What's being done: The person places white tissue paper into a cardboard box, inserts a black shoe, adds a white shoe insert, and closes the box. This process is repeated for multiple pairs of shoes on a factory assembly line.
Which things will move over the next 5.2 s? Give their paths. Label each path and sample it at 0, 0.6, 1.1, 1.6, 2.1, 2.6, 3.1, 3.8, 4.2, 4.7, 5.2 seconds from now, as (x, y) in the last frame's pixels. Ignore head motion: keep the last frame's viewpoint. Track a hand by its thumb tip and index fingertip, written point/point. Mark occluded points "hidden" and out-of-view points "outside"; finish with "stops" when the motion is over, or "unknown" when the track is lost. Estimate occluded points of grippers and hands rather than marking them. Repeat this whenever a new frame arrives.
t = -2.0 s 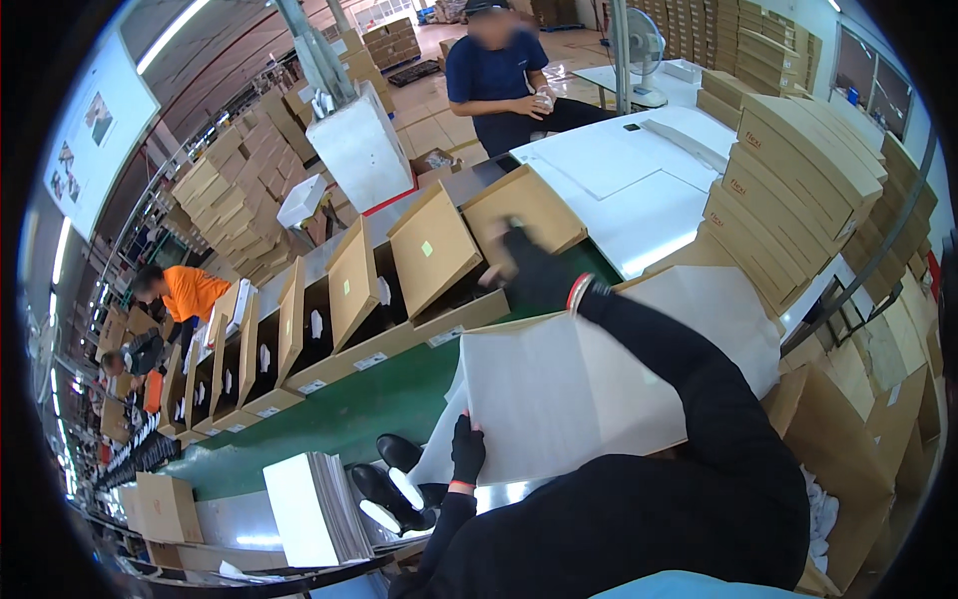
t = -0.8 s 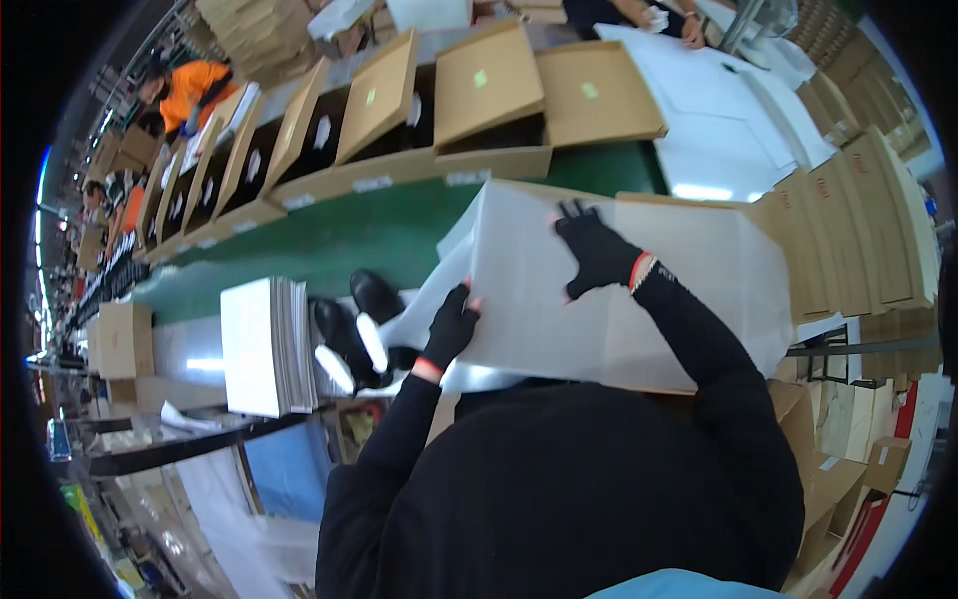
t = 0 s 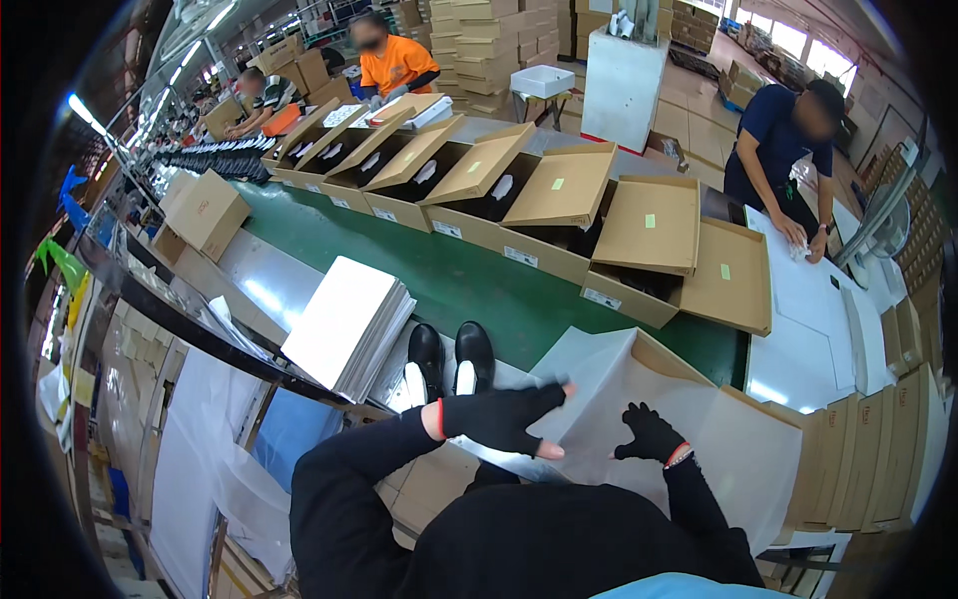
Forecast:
white tissue paper sheet: (659, 434) (651, 435) (646, 449) (636, 454) (654, 453) (654, 453) (670, 460) (675, 441) stops
black ankle boot: (424, 364) (424, 364) (424, 364) (428, 367) (432, 401) (633, 436) (645, 416) (622, 399) stops
left hand: (545, 470)/(577, 407) (510, 478)/(531, 449) (476, 420)/(454, 366) (445, 396)/(430, 393) (392, 357)/(409, 353) (551, 398)/(550, 383) (563, 446)/(561, 422) (548, 444)/(541, 418) (479, 467)/(476, 457) (423, 495)/(423, 487) (503, 537)/(504, 532)
right hand: (612, 459)/(625, 416) (607, 484)/(616, 442) (598, 491)/(606, 443) (590, 498)/(595, 449) (600, 464)/(608, 412) (662, 426)/(637, 417) (661, 410)/(647, 405) (603, 438)/(600, 442) (726, 394)/(716, 382) (675, 597)/(697, 574) outside

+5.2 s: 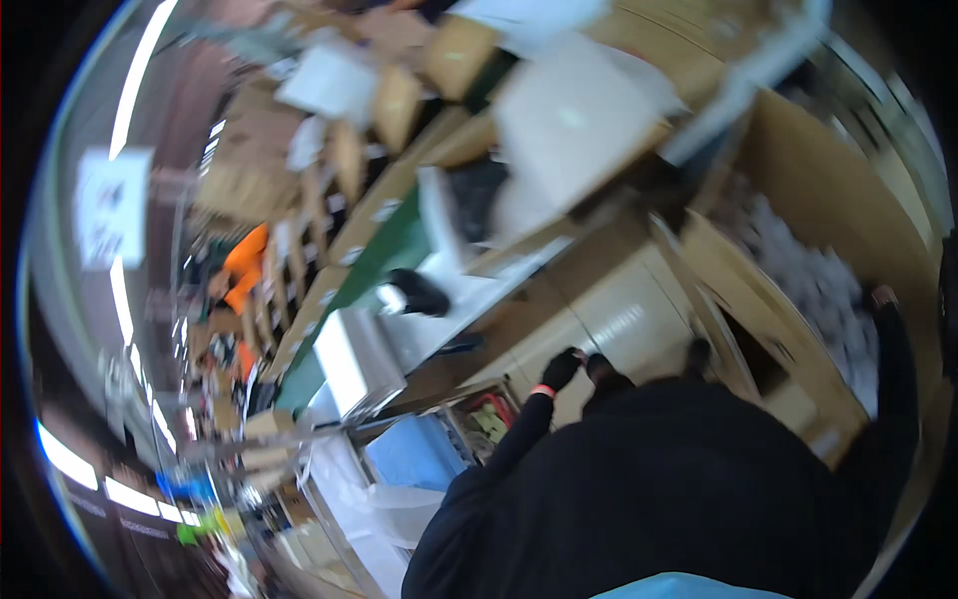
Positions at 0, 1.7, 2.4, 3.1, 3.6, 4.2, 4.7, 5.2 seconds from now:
crumpled white paper wad: hidden hidden (860, 175) (424, 251) (376, 269) (410, 250) (489, 249) (490, 267)
crumpled white paper wad: hidden hidden (834, 204) (450, 272) (347, 285) stops
crumpled white paper wad: hidden hidden (807, 217) (436, 297) (318, 309) stops
left hand: (579, 363)/(581, 360) (571, 413)/(568, 409) (609, 353)/(601, 343) (404, 288)/(402, 266) (356, 294)/(339, 289) (386, 254)/(413, 227) (495, 265)/(484, 237) (489, 270)/(487, 253)
right hand: (826, 242)/(827, 231) (805, 299)/(818, 273) (867, 211)/(868, 198) (436, 273)/(415, 256) (391, 282)/(395, 275) (431, 245)/(414, 230) (501, 202)/(458, 188) (506, 201)/(465, 191)

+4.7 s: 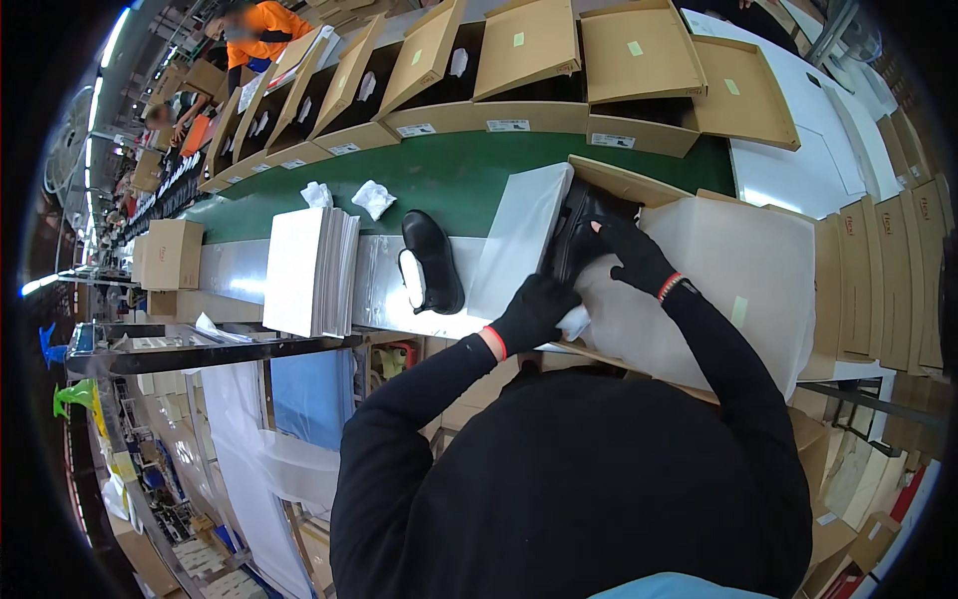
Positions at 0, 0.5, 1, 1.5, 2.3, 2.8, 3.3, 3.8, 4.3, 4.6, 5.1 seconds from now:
white tissue paper sheet: (659, 299) (659, 299) (631, 275) (651, 264) (659, 251) (657, 255) (655, 273) (609, 271) (621, 271) (630, 265) (663, 269)
crumpled white paper wad: (572, 320) (548, 318) (546, 308) (546, 308) hidden hidden hidden hidden hidden hidden hidden
white card insert sheet: (292, 271) (292, 271) (292, 271) (292, 271) (292, 271) (292, 271) (292, 271) (292, 271) (292, 271) (292, 271) (315, 266)
left hand: (561, 333)/(576, 301) (542, 315)/(555, 298) (492, 311)/(485, 282) (532, 300)/(531, 277) (455, 226)/(586, 305) (437, 230)/(576, 253) (574, 351)/(583, 339) (576, 328)/(582, 309) (536, 357)/(538, 330) (439, 299)/(437, 279) (295, 272)/(273, 275)
right hand: (614, 271)/(596, 223) (604, 249)/(582, 207) (644, 284)/(662, 243) (607, 281)/(623, 230) (619, 321)/(630, 289) (630, 314)/(639, 280) (666, 299)/(694, 269) (623, 282)/(637, 258) (577, 203)/(581, 180) (588, 280)/(579, 240) (582, 296)/(588, 260)

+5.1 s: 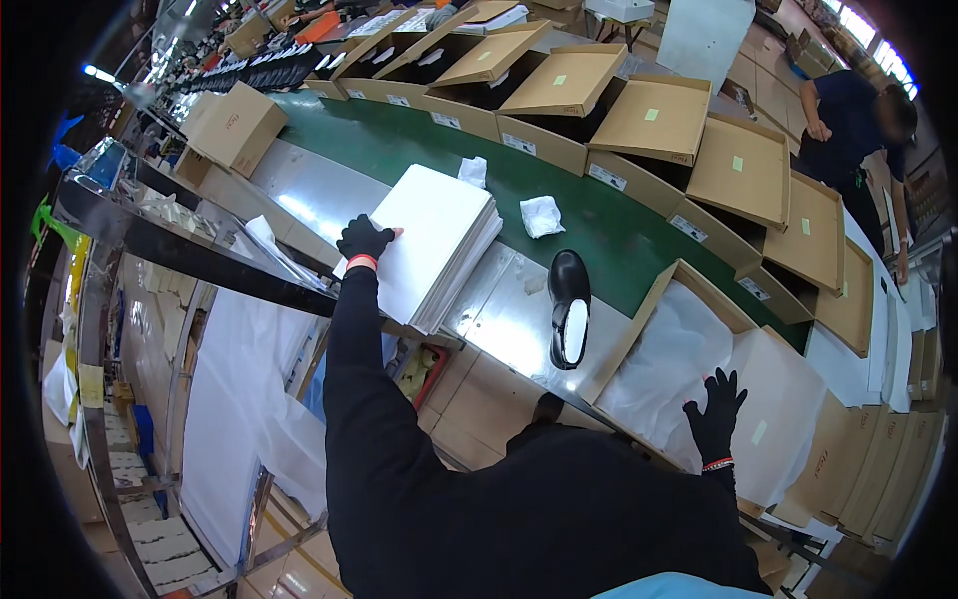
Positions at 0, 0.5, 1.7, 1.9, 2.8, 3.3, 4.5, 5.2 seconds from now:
white tissue paper sheet: (711, 382) (711, 382) (711, 382) (711, 382) (711, 382) (711, 382) (711, 382) (712, 418)
black ankle boot: (569, 308) hidden (563, 318) (575, 319) (715, 405) (695, 396) (678, 402) (678, 402)
crumpled white paper wad: (540, 217) (540, 217) (540, 217) (540, 217) (540, 217) (556, 216) (727, 353) (728, 337)
white card insert sheet: (419, 240) (569, 260) (686, 354) stops
left hand: (394, 234)/(363, 222) (508, 239)/(508, 210) (566, 319)/(560, 291) (567, 322)/(548, 280) (674, 335)/(681, 304) (573, 255)/(569, 225) (700, 363)/(721, 337) (707, 354)/(707, 330)
right hand: (687, 404)/(707, 378) (701, 405)/(731, 381) (728, 434)/(757, 420) (726, 433)/(756, 419) (752, 475)/(750, 437) (731, 445)/(722, 416) (733, 440)/(769, 421) (764, 470)/(774, 476)

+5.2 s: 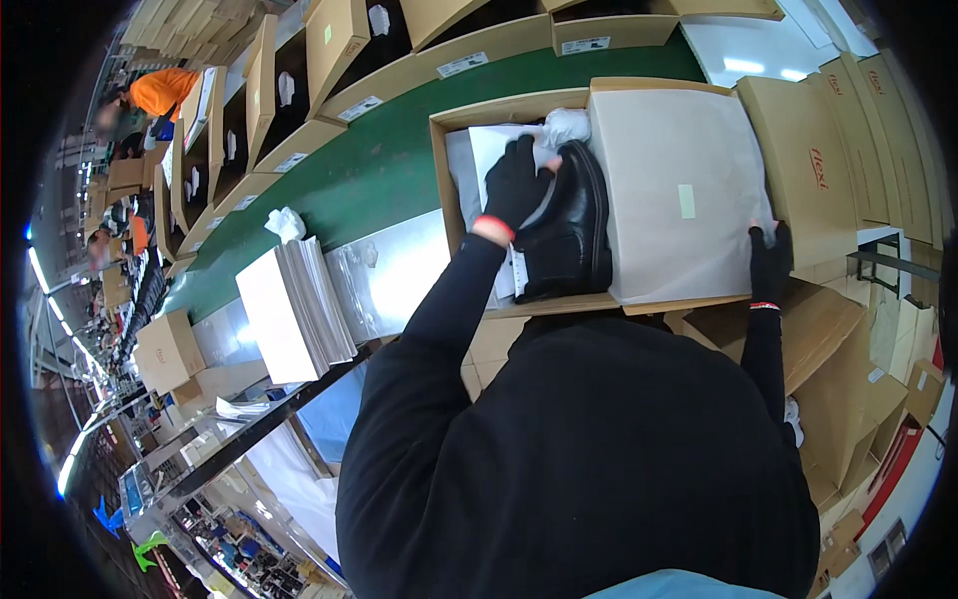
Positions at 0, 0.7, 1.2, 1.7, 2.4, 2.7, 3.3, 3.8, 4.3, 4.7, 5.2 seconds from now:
cardboard shoe box: (599, 202) (599, 202) (599, 202) (599, 202) (599, 202) (605, 189) (561, 185) (591, 192) (844, 164) stops
white tissue paper sheet: (666, 195) (464, 221) (501, 201) (537, 210) (531, 209) (524, 202) hidden hidden hidden hidden hidden
cardboard shoe box: (516, 30) (516, 30) (516, 30) (516, 30) (516, 30) (516, 30) (516, 30) (516, 30) (516, 30) (516, 30) outside
left hand: (557, 165)/(535, 143) (430, 273)/(427, 246) (453, 272)/(440, 235) (508, 306)/(484, 269) (487, 164)/(461, 151) (421, 165)/(416, 153) (502, 271)/(475, 228) (551, 296)/(549, 244) (668, 269)/(655, 229) (492, 252)/(490, 232) (402, 141)/(411, 136)
right hand: (754, 224)/(776, 221) (524, 272)/(503, 251) (486, 198)/(478, 174) (473, 198)/(471, 159) (772, 242)/(811, 235) (732, 282)/(750, 282) (641, 212)/(637, 210) (718, 232)/(706, 203) unknown

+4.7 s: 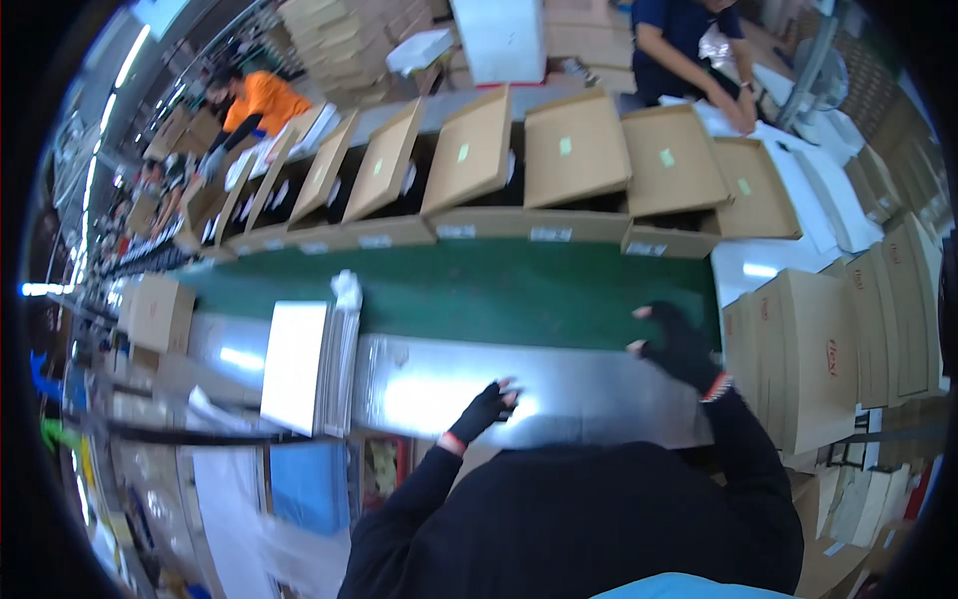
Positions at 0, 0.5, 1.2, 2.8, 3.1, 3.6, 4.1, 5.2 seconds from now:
cardboard shoe box: (636, 187) (634, 195) (613, 233) (593, 367) (594, 367) (596, 371) (602, 373) (593, 373)
pair of black ankle boots: hidden hidden (582, 250) (541, 361) (537, 363) (544, 356) (551, 347) (413, 367)
left hand: (513, 394)/(514, 379) (471, 277)/(475, 275) (467, 238)/(477, 240) (565, 405)/(549, 363) (555, 398)/(539, 356) (545, 373)/(521, 357) (530, 372)/(508, 344) (230, 477)/(231, 466)
right hand: (638, 346)/(648, 312) (589, 244)/(588, 221) (605, 312)/(600, 302) (547, 453)/(531, 433) (549, 450)/(533, 430) (546, 453)/(531, 431) (542, 446)/(531, 424) (557, 447)/(550, 426)

